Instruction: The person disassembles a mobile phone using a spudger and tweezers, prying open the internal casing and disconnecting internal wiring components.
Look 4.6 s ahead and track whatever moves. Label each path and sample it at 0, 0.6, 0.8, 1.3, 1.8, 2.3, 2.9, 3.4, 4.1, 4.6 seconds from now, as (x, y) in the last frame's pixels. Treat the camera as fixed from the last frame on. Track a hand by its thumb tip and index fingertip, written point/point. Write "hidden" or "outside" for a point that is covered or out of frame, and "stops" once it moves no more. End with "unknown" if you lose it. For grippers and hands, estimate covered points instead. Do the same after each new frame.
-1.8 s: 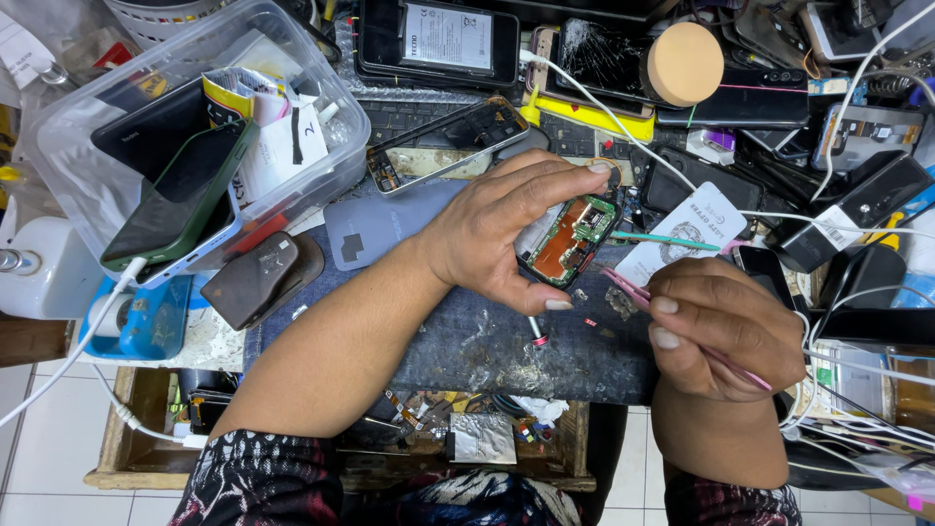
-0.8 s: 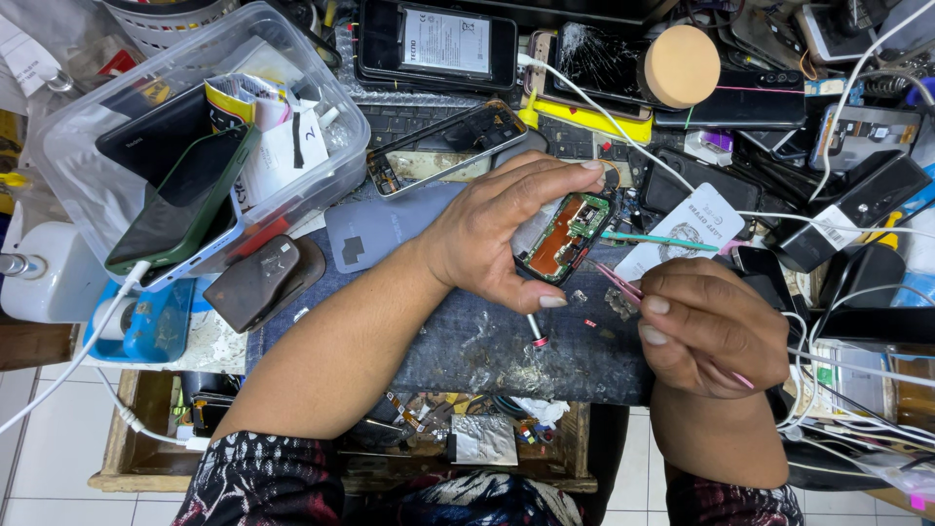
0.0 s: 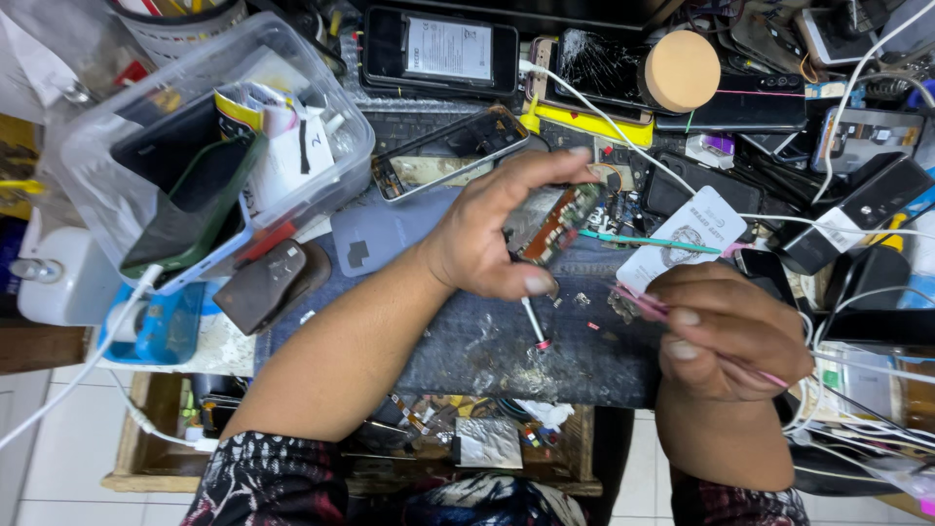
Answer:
opened black phone chassis: (549, 224) (556, 253) (561, 262) (558, 263) (561, 259) (564, 256) (569, 251) (566, 258) stops
pink tweezers: (698, 336) (695, 282) (693, 283) (696, 282) (690, 285) (677, 283) (712, 281) (688, 281) (670, 283) (668, 284)
left hand: (543, 282)/(572, 154) (489, 177)/(598, 180) (495, 185)/(606, 185) (497, 183)/(602, 189) (498, 180)/(601, 184) (507, 191)/(604, 179) (515, 210)/(603, 179) (516, 194)/(606, 181) (515, 193)/(604, 172) (519, 197)/(605, 171)
right hand: (671, 335)/(680, 312) (672, 273)/(684, 254) (668, 272)/(684, 255) (676, 272)/(688, 255) (670, 275)/(680, 260) (657, 270)/(668, 258) (693, 278)/(723, 261) (658, 276)/(684, 257) (628, 279)/(661, 262) (629, 277)/(659, 262)

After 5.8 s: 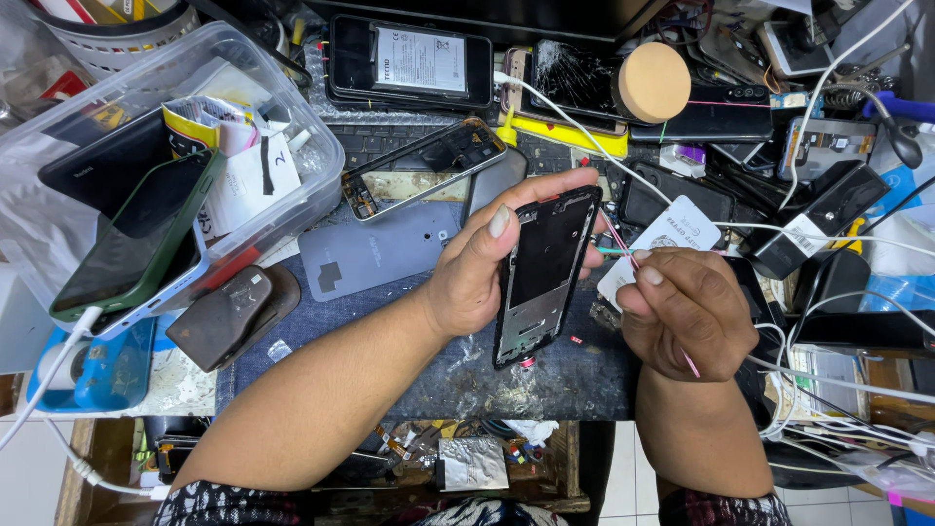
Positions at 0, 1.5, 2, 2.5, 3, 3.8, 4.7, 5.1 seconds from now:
opened black phone chassis: (544, 273) (527, 265) (527, 263) (530, 265) (532, 269) (544, 275) (569, 238) (587, 258)
pink tweezers: (652, 292) (692, 296) (687, 312) (674, 315) (650, 316) (630, 309) (716, 313) (731, 299)
left hand: (499, 218)/(583, 178) (447, 174)/(564, 165) (447, 183)/(565, 168) (448, 184)/(566, 170) (458, 182)/(570, 177) (481, 212)/(559, 204) (545, 277)/(572, 191) (594, 346)/(606, 255)
right hand: (615, 286)/(644, 275) (649, 292)/(680, 264) (646, 288)/(673, 282) (636, 290)/(664, 283) (613, 301)/(639, 298) (591, 294)/(621, 288) (687, 310)/(708, 284) (710, 294)/(730, 268)

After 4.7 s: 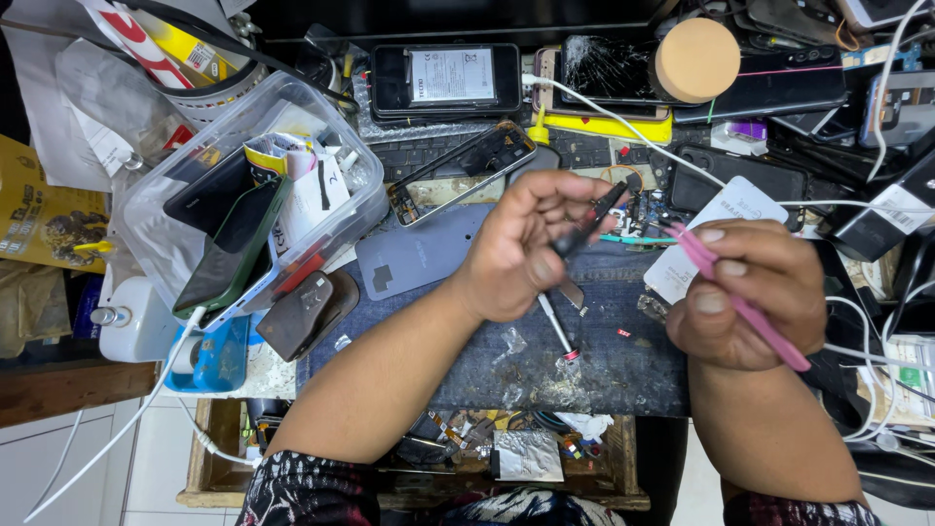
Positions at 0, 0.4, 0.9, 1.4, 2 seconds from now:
opened black phone chassis: (581, 226) (605, 245) (554, 245) (549, 245) (559, 247)
pink tweezers: (736, 295) (758, 281) (731, 279) (696, 290) (683, 299)
left hand: (555, 265)/(586, 181) (617, 332)/(620, 242) (490, 207)/(547, 169) (471, 184)/(543, 160) (484, 193)/(552, 189)
right hand: (703, 292)/(729, 266) (733, 276)/(759, 249) (697, 264)/(718, 245) (654, 272)/(679, 258) (634, 285)/(657, 274)

